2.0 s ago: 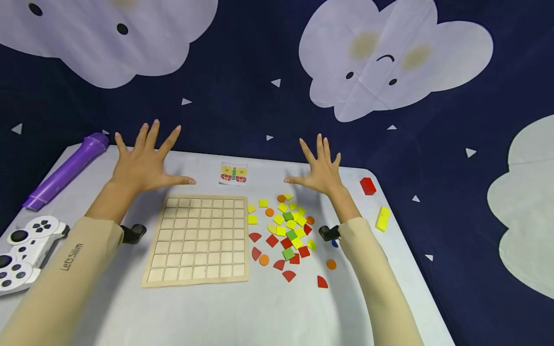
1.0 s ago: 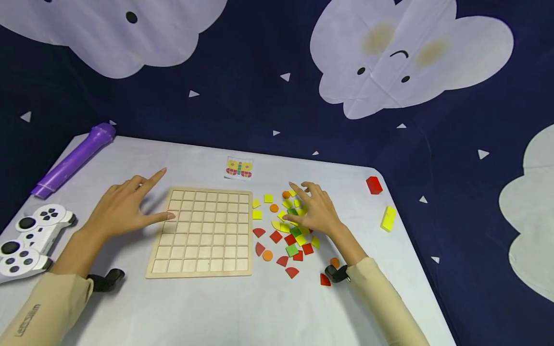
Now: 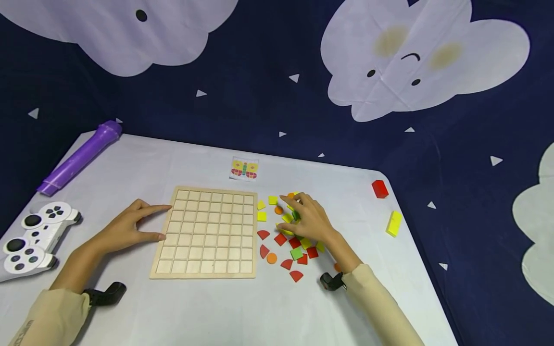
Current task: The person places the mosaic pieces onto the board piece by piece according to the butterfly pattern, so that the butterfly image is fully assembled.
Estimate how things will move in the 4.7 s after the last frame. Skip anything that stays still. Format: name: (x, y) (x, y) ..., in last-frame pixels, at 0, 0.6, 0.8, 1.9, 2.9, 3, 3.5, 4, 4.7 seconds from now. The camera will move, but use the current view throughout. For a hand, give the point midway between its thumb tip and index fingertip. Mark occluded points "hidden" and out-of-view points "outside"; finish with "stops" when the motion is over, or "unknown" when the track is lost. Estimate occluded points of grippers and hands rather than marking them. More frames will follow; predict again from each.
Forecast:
yellow quarter-circle mosaic piece: (261, 205) (261, 205) (261, 205) (264, 206) (226, 203) (222, 201) (207, 203) (195, 203) (181, 204)
right hand: (280, 213) (263, 207) (261, 205) (267, 209) (229, 205) (226, 204) (211, 204) (200, 204) (185, 205)

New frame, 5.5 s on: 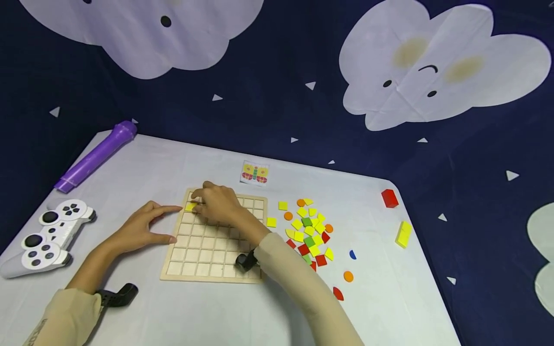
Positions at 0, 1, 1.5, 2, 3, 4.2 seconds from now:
yellow square mosaic piece: (283, 206) (283, 206) (283, 206) (282, 206) (262, 205) (211, 208)
right hand: (193, 204) (272, 207) (285, 206) (284, 208) (264, 208) (213, 212)

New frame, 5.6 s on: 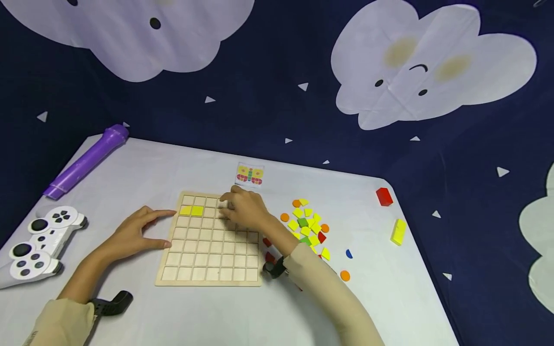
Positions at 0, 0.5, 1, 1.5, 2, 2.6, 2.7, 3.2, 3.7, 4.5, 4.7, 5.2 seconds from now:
yellow quarter-circle mosaic piece: (304, 202) (304, 202) (304, 202) (304, 202) (301, 201) (292, 199) (287, 200) (261, 198) (233, 204) (211, 208) (209, 209) (206, 210)
right hand: (221, 206) (268, 201) (297, 202) (304, 203) (304, 204) (293, 202) (288, 202) (262, 201) (235, 208) (211, 213) stops

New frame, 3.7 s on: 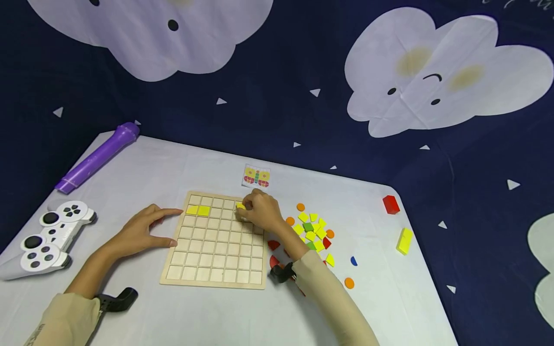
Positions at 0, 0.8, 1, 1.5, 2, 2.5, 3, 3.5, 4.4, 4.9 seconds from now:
yellow quarter-circle mosaic piece: (241, 206) (218, 209) (216, 210) stops
right hand: (242, 210) (218, 214) (216, 214) (216, 214) (218, 213) (248, 209) (279, 210) (298, 207) (301, 209) (293, 209)

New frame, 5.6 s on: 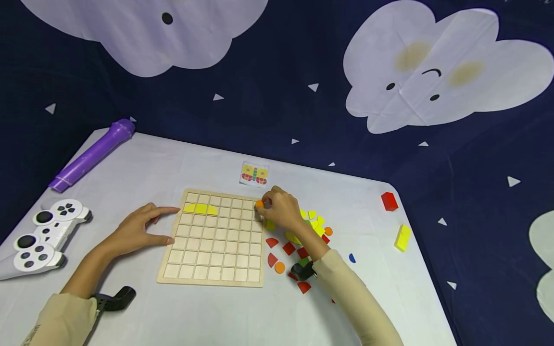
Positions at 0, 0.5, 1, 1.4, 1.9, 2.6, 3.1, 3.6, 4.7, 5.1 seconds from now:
orange round mosaic piece: (260, 205) (238, 208) (225, 211) stops
right hand: (261, 207) (240, 211) (227, 212) (223, 212) (242, 211) (302, 210) (322, 217) (323, 221) (325, 221) (315, 216)

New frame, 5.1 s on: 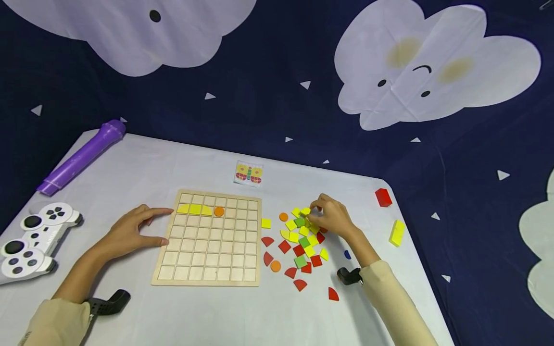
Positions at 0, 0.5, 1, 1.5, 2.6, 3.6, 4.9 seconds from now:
yellow quarter-circle mosaic piece: (306, 211) (271, 210) (246, 212) (233, 211) stops
yellow square mosaic piece: (266, 223) (266, 223) hidden hidden hidden (268, 223) (243, 214)
right hand: (310, 214) (276, 213) (251, 214) (236, 212) (247, 213) (268, 226) (244, 212)

